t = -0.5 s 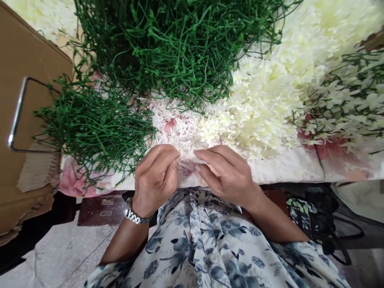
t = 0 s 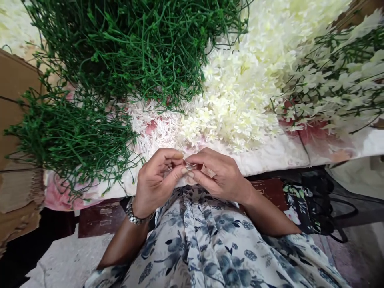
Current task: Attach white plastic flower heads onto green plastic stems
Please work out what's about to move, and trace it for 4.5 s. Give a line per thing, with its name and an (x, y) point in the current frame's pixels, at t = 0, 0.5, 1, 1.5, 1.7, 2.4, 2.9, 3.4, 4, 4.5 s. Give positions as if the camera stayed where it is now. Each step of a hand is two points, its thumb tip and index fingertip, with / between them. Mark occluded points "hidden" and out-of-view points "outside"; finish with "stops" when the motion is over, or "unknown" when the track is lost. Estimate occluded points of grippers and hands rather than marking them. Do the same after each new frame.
thin white plastic stamen: (187, 166) (247, 157) (252, 153) (229, 159) (224, 159) hidden hidden hidden hidden hidden
white plastic flower head: hidden hidden (238, 148) (226, 159) (222, 159) (223, 167) (210, 146) (205, 140) hidden hidden
thin white plastic stamen: hidden hidden hidden hidden hidden hidden hidden hidden (170, 146) (156, 155)
left hand: (186, 168)/(181, 159) (228, 158)/(230, 154) (234, 153)/(233, 158) (223, 159)/(222, 159) (218, 163)/(220, 162) (216, 168)/(223, 166) (198, 159)/(210, 150) (193, 157)/(204, 149) (164, 155)/(171, 147) (152, 159)/(157, 154)
right hand: (192, 171)/(186, 165) (252, 160)/(250, 158) (256, 156)/(255, 155) (234, 161)/(230, 162) (229, 161)/(228, 163) (225, 168)/(224, 170) (220, 151)/(216, 152) (218, 153)/(212, 140) (230, 154)/(227, 152) (174, 175)/(175, 171)

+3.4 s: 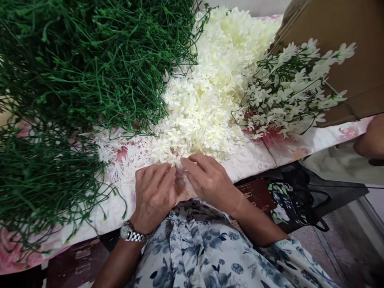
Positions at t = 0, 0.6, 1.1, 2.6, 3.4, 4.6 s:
thin white plastic stamen: hidden (138, 175) (124, 186) (187, 187) hidden hidden
left hand: (168, 179)/(177, 169) (133, 186)/(138, 177) (120, 192)/(125, 186) (177, 186)/(177, 183) (181, 191)/(185, 187) (123, 189)/(125, 181)
right hand: (190, 172)/(183, 160) (204, 170)/(201, 169) (148, 204)/(149, 197) (197, 190)/(192, 191) (188, 190)/(183, 191) (168, 178)/(161, 177)

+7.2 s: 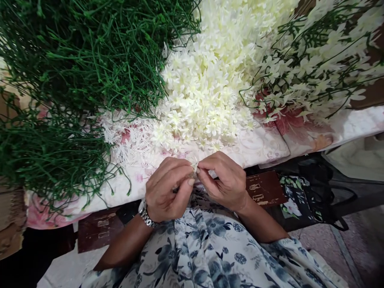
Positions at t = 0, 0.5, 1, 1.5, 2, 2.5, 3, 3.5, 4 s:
white plastic flower head: (195, 168) (184, 176) (170, 168) hidden hidden hidden hidden hidden hidden
thin white plastic stamen: hidden hidden hidden hidden (145, 174) (169, 178) (217, 156) (214, 160) (200, 164)
white plastic flower head: hidden hidden hidden hidden hidden hidden hidden (204, 157) (195, 163)
left hand: (189, 179)/(196, 171) (180, 178)/(186, 176) (152, 174)/(156, 165) (143, 168)/(146, 170) (138, 177)/(140, 178) (166, 179)/(167, 185) (199, 146)/(205, 142) (202, 156)/(202, 162) (192, 167)/(192, 171)
right hand: (199, 169)/(197, 169) (190, 178)/(186, 178) (177, 169)/(172, 171) (170, 154)/(169, 156) (170, 177)/(160, 175) (171, 185)/(167, 182) (222, 157)/(222, 159) (218, 161)/(219, 162) (201, 166)/(202, 167)

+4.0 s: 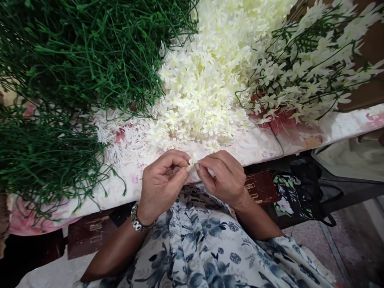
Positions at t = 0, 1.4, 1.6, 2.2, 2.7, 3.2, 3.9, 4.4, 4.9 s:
white plastic flower head: (193, 163) (174, 154) (168, 154) hidden hidden hidden hidden hidden hidden
thin white plastic stamen: hidden hidden hidden hidden (143, 174) (185, 179) (233, 152) (205, 167) hidden
left hand: (189, 167)/(189, 171) (134, 174)/(138, 166) (139, 178)/(142, 173) (141, 177)/(145, 178) (139, 177)/(143, 178) (184, 178)/(184, 179) (210, 150)/(212, 151) (199, 162)/(199, 166) (193, 169)/(198, 169)
right hand: (198, 166)/(199, 168) (182, 154)/(179, 157) (178, 150)/(177, 154) (176, 158)/(171, 151) (184, 164)/(175, 159) (188, 183)/(184, 178) (238, 158)/(235, 150) (212, 171)/(209, 170) (206, 165)/(201, 165)

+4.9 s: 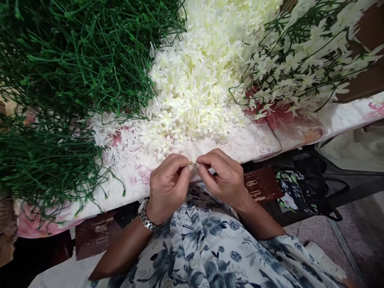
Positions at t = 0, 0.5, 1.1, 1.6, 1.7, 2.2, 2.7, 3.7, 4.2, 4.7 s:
white plastic flower head: (194, 163) (193, 172) (183, 176) (164, 144) (164, 146) hidden hidden hidden hidden hidden
thin white plastic stamen: hidden hidden hidden hidden hidden hidden (145, 185) (207, 142) (208, 138) (176, 137)
white plastic flower head: hidden hidden hidden hidden hidden hidden hidden hidden (191, 82) (167, 133)
left hand: (188, 168)/(193, 168) (187, 175)/(192, 171) (177, 177)/(182, 180) (121, 181)/(123, 175) (124, 183)/(128, 178) (134, 187)/(140, 189) (146, 184)/(149, 185) (186, 105)/(185, 108) (188, 81)/(191, 90) (160, 134)/(163, 138)
right hand: (201, 164)/(196, 164) (198, 172)/(193, 172) (189, 176)/(183, 178) (172, 145)/(173, 152) (172, 145)/(173, 153) (175, 159)/(162, 154) (149, 189)/(139, 184) (212, 145)/(208, 143) (215, 143)/(209, 140) (185, 141)/(177, 141)

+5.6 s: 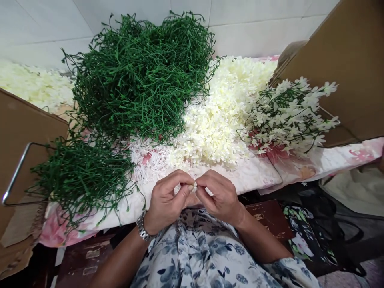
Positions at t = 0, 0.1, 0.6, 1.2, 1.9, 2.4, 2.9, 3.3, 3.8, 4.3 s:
white plastic flower head: (194, 186) (195, 187) (178, 162) hidden hidden hidden hidden hidden hidden hidden
thin white plastic stamen: hidden hidden hidden hidden (157, 174) (202, 176) (225, 161) (232, 161) (229, 162) (201, 174)
white plastic flower head: hidden hidden hidden hidden hidden hidden hidden hidden (208, 136) (195, 172)
left hand: (191, 185)/(196, 186) (191, 187)/(197, 187) (158, 176)/(163, 172) (153, 176)/(157, 178) (152, 178)/(156, 174) (162, 186)/(163, 196) (175, 168)/(173, 174) (209, 139)/(207, 144) (205, 136)/(209, 138) (196, 171)/(194, 168)
right hand: (200, 187)/(195, 189) (200, 187)/(194, 190) (185, 161)/(182, 163) (191, 167)/(183, 161) (167, 177)/(160, 170) (207, 177)/(205, 174) (230, 167)/(227, 161) (236, 167)/(232, 161) (234, 167)/(229, 162) (206, 176)/(201, 175)

